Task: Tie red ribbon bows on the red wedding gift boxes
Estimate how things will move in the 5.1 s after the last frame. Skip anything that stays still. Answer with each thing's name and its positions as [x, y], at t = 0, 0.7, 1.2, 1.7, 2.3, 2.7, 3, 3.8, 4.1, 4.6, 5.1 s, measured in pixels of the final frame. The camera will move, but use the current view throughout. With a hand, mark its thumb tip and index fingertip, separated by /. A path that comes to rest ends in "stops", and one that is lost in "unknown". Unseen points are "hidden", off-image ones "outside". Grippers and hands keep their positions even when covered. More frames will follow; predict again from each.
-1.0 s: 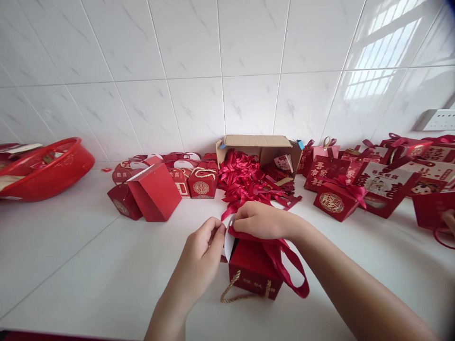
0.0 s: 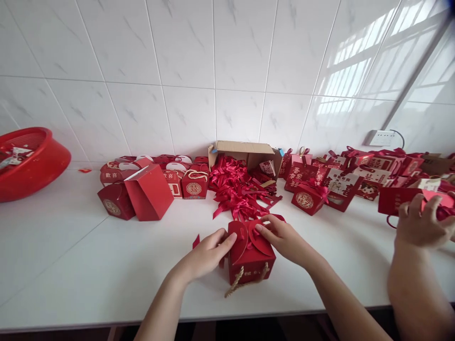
red gift box with gold rope handle: [250, 254] [231, 275] [232, 273] [233, 270] [227, 267] [227, 267] [227, 267] [227, 267] [227, 267] [227, 267] [226, 292]
red satin ribbon: [250, 234] [231, 251] [232, 252] [229, 250] [229, 242] [228, 243] [230, 243] [228, 241] [228, 246] [226, 241] [228, 260]
left hand: [237, 234]/[232, 250] [189, 265]/[191, 265] [185, 267]/[199, 270] unknown
right hand: [258, 226]/[256, 227] [263, 236]/[280, 250] [264, 236]/[277, 248] [266, 273]/[265, 292] [260, 257]/[254, 249] [264, 253]/[270, 241] [273, 248]/[273, 247] [271, 253]/[272, 250] [279, 248]/[282, 249] [297, 207]/[294, 209] [267, 166]/[256, 174]

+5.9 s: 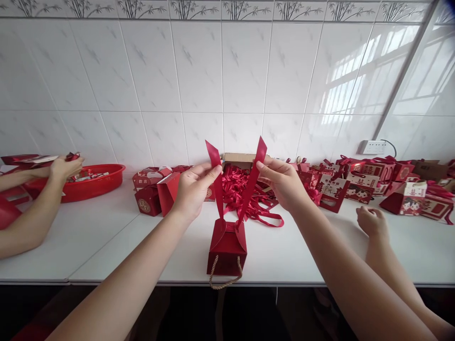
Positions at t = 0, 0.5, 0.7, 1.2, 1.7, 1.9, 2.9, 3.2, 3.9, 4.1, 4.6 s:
red satin ribbon: [230, 223] [228, 226] [227, 226] [229, 223] [229, 224] [229, 217] [229, 198] [233, 228] [233, 234] stops
left hand: [222, 168]/[220, 164] [222, 166]/[222, 164] [219, 161]/[220, 165] [218, 166]/[217, 167] [226, 167]/[226, 176] [237, 182]/[232, 187] [215, 190]/[218, 177] [175, 219]/[183, 211] [224, 234]/[219, 224] stops
right hand: [258, 164]/[254, 165] [251, 167]/[247, 169] [246, 171]/[242, 172] [247, 165]/[244, 167] [240, 169]/[240, 171] [232, 183]/[228, 182] [251, 191]/[244, 190] [295, 222]/[291, 222] [244, 226]/[250, 236] [244, 231]/[256, 245] [233, 243]/[250, 243]

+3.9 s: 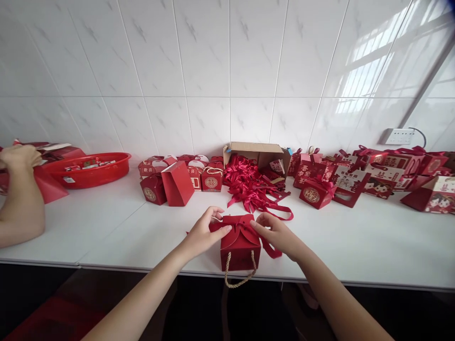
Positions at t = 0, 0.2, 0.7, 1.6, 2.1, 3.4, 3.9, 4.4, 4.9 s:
red satin ribbon: [239, 225] [238, 226] [235, 226] [238, 230] [246, 221] [231, 222] [240, 213] [241, 217] [237, 221]
left hand: [229, 225]/[225, 215] [228, 224]/[223, 214] [228, 223]/[222, 213] [228, 225]/[209, 233] [245, 221]/[239, 211] [226, 225]/[219, 229] [242, 200]/[246, 202] [234, 221]/[235, 225] [236, 226]/[237, 225]
right hand: [252, 218]/[258, 228] [251, 223]/[264, 238] [240, 235]/[258, 236] [258, 228]/[270, 240] [258, 213]/[258, 224] [236, 218]/[239, 224] [237, 219]/[240, 229] [240, 217]/[249, 215] [237, 232]/[237, 224]

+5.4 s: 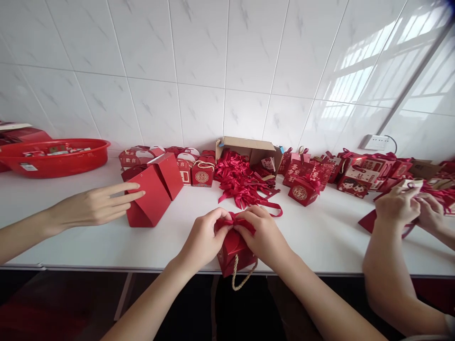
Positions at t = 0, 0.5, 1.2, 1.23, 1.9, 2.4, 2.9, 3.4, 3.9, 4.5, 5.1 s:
red satin ribbon: [232, 221] [233, 219] [232, 214] [232, 214] [238, 226] [239, 227] [234, 232] [238, 235] stops
left hand: [228, 224]/[231, 224] [227, 221]/[230, 220] [232, 217]/[225, 219] [232, 218]/[227, 219] [234, 223]/[233, 218] [235, 224]/[233, 207] [228, 220]/[235, 215] [231, 233]/[227, 230] [226, 228]/[225, 227] [225, 230]/[224, 232] [238, 227]/[230, 237]
right hand: [238, 223]/[232, 220] [237, 225]/[233, 226] [235, 219]/[233, 227] [235, 219]/[233, 226] [249, 226]/[245, 224] [246, 223]/[236, 212] [247, 232]/[230, 236] [244, 240]/[230, 242] [245, 240]/[231, 241] [243, 242]/[229, 243] [241, 245]/[229, 246]

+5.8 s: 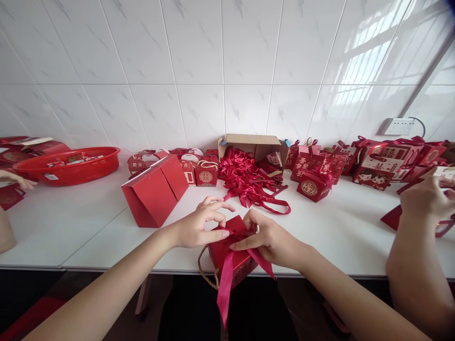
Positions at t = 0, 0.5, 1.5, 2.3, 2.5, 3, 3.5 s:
red gift box with gold rope handle: [232, 253] [233, 251] [235, 252] [234, 258] [234, 259] [234, 259] [241, 263]
red satin ribbon: [236, 240] [237, 231] [239, 230] [238, 234] [238, 235] [238, 235] [242, 242]
left hand: [229, 236]/[221, 239] [239, 223]/[231, 229] [240, 230]/[229, 233] [241, 231]/[229, 235] [242, 232]/[223, 235] [241, 233]/[221, 236] [236, 220]/[232, 208]
right hand: [246, 242]/[230, 250] [247, 226]/[243, 214] [250, 217]/[251, 224] [246, 219]/[252, 230] [248, 218]/[255, 230] [249, 216]/[260, 231] [257, 298]/[250, 224]

